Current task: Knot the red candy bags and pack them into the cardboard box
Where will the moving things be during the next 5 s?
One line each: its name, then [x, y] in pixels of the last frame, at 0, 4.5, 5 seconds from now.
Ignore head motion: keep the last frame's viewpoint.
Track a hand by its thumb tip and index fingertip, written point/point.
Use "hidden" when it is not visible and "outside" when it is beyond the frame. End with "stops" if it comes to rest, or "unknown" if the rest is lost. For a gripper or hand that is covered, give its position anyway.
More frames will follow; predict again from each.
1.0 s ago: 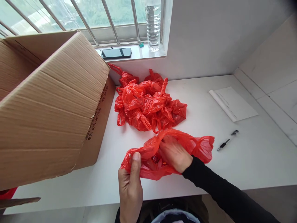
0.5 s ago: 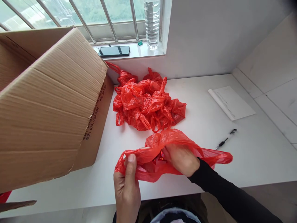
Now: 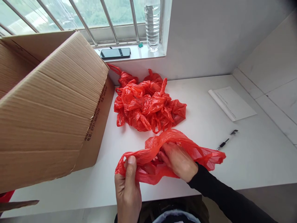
red plastic bag with candy: [159, 158] [177, 150] [170, 163]
left hand: [132, 157]/[133, 158] [152, 162]/[154, 177] [149, 179]/[154, 180]
right hand: [163, 152]/[161, 155] [194, 154]/[181, 152] [178, 154]/[175, 153]

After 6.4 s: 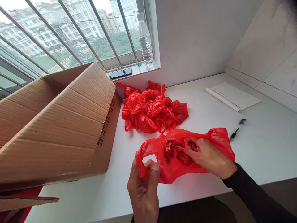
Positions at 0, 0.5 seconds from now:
right hand: [185, 147]/[191, 153] [170, 153]/[167, 146]

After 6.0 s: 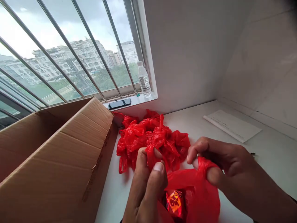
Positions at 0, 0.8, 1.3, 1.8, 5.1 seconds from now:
red plastic bag with candy: [188, 193] [185, 195] [182, 196] [183, 196] [172, 208]
right hand: [199, 170]/[191, 169] [187, 190]/[172, 190] [179, 183]/[165, 179] [177, 165]/[172, 168] [173, 194]/[172, 196]

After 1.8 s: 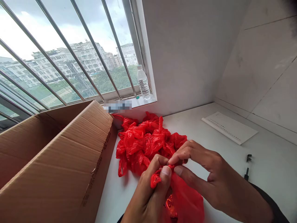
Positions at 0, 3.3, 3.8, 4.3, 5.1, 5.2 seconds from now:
red plastic bag with candy: [182, 197] [171, 209] [168, 203] [166, 201] [164, 199] [164, 199]
right hand: [176, 168]/[171, 171] [172, 196]/[171, 197] [172, 197]/[170, 195] [169, 191]/[168, 191] stops

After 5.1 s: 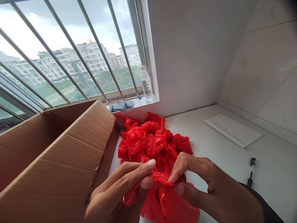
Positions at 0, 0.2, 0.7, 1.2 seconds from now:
left hand: [150, 177]/[157, 166] [150, 177]/[156, 165] [154, 177]/[161, 170] [161, 178]/[169, 165]
right hand: [173, 189]/[172, 189] [173, 190]/[172, 190] [173, 189]/[171, 188] [171, 176]/[172, 182]

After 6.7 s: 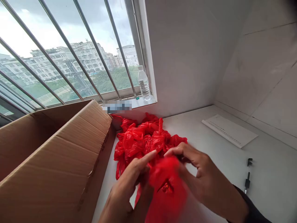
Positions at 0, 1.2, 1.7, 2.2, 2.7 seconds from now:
red plastic bag with candy: [166, 187] [176, 190] [171, 187] [169, 190] [168, 190]
right hand: [170, 163]/[164, 160] [165, 164]/[171, 164] [174, 171]/[172, 164] [166, 175]/[160, 167] [162, 168]/[165, 164]

